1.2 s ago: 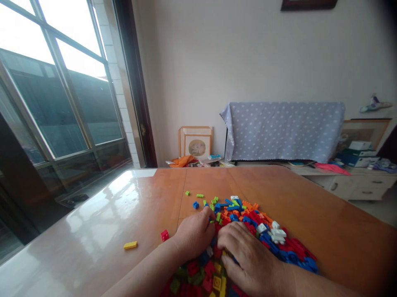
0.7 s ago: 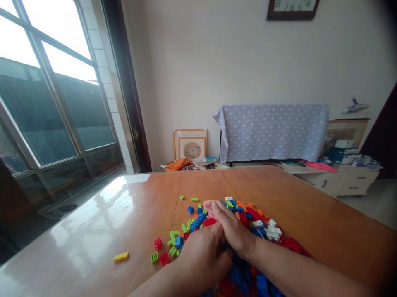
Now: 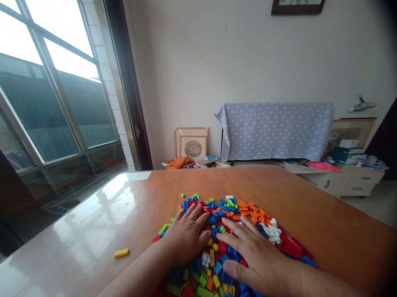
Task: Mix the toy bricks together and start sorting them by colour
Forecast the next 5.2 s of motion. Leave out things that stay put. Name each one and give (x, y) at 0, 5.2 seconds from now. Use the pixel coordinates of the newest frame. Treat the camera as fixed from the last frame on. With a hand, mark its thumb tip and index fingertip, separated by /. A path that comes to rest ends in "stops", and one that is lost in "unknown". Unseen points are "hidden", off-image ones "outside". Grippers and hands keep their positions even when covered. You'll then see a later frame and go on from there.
pile of colourful toy bricks: (226, 246) (226, 285)
left hand: (212, 232)/(212, 213) (200, 226)/(207, 213)
right hand: (228, 269)/(219, 236) outside

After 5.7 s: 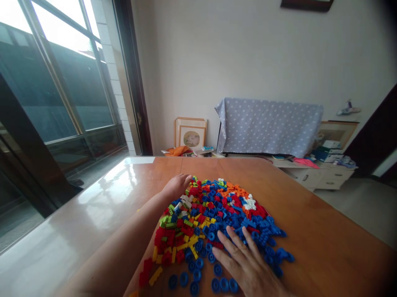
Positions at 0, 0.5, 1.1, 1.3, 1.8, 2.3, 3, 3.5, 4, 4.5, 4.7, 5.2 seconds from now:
pile of colourful toy bricks: (214, 229) (213, 230) (219, 227) (220, 222) (220, 213) (218, 217) (219, 221) (220, 219) (222, 222) (217, 223) (217, 223) (211, 223)
left hand: (193, 177)/(192, 183) (165, 219)/(168, 203) outside/(190, 231) (221, 283)/(203, 219) (210, 223)/(202, 205) (200, 227)/(204, 220) (156, 206)/(151, 200) (165, 204)/(165, 205) (179, 211)/(183, 202) (176, 209)/(182, 203) (173, 207)/(178, 201) (165, 204)/(164, 198)
right hand: (225, 295)/(216, 251) (230, 263)/(226, 229) (247, 278)/(247, 233) (231, 267)/(231, 223) (220, 222)/(219, 207) (227, 224)/(222, 217) (210, 217)/(208, 205) (184, 228)/(184, 217) (207, 219)/(203, 216) (191, 200)/(187, 193) (196, 204)/(192, 199) (189, 184)/(189, 185)

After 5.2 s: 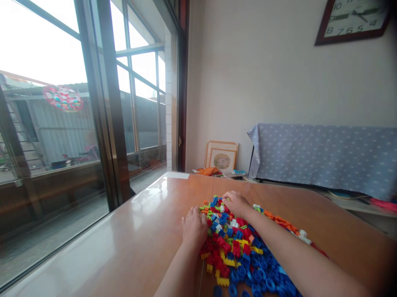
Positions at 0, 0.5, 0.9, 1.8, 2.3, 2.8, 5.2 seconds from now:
pile of colourful toy bricks: (248, 249) (247, 252) (256, 258) (243, 247) (255, 257) (249, 255) (256, 261)
left hand: (202, 215)/(200, 210) (211, 218)/(204, 211) (209, 216)/(207, 211) (200, 217)/(200, 210) (220, 222)/(221, 222) (223, 225)/(224, 222) (230, 226)/(224, 218)
right hand: (224, 200)/(224, 202) (213, 209)/(217, 201) (221, 223)/(220, 214) (203, 211)/(205, 211) (231, 218)/(227, 220) (236, 204)/(237, 207) (249, 213)/(252, 214)

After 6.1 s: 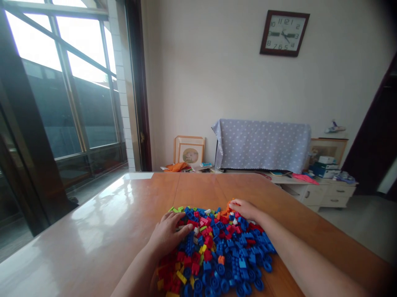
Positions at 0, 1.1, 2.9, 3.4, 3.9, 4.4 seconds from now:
pile of colourful toy bricks: (217, 249) (218, 258) (218, 263) (213, 253) (214, 259) (213, 255)
left hand: (191, 225)/(186, 215) (199, 236)/(192, 215) (207, 247)/(200, 222) (205, 240)/(199, 220) (201, 230)/(195, 213) outside/(217, 252)

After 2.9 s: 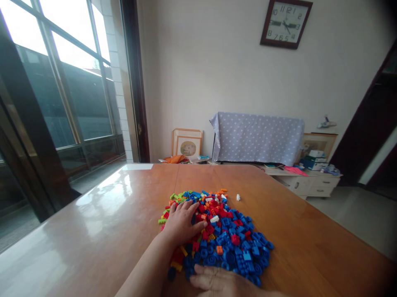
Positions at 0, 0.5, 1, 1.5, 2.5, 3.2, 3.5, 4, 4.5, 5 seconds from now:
pile of colourful toy bricks: (216, 235) (213, 227) (213, 232) (213, 228) (208, 226) (203, 228) (207, 227) (209, 228) (205, 228) (205, 227)
left hand: (207, 223)/(200, 204) (205, 218)/(199, 203) (202, 209)/(196, 196) (221, 264)/(217, 224) (232, 259)/(228, 238) (231, 264)/(226, 239) (230, 263)/(226, 235) (227, 256)/(227, 227) (224, 250)/(228, 223) (226, 249)/(228, 223)

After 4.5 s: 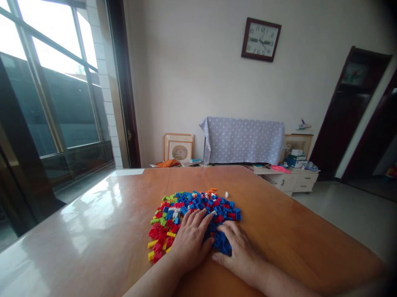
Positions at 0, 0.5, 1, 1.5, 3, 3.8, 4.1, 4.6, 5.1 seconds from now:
handful of blue toy wheels: hidden hidden hidden hidden (232, 236) (226, 243) (229, 244) (235, 246) hidden
right hand: (219, 255)/(219, 231) (219, 246)/(218, 242) (223, 243)/(223, 238) (223, 239)/(225, 236) (221, 181)/(220, 190) (220, 255)/(225, 240) (228, 245)/(229, 244) (235, 246)/(236, 246) (228, 251)/(237, 257)

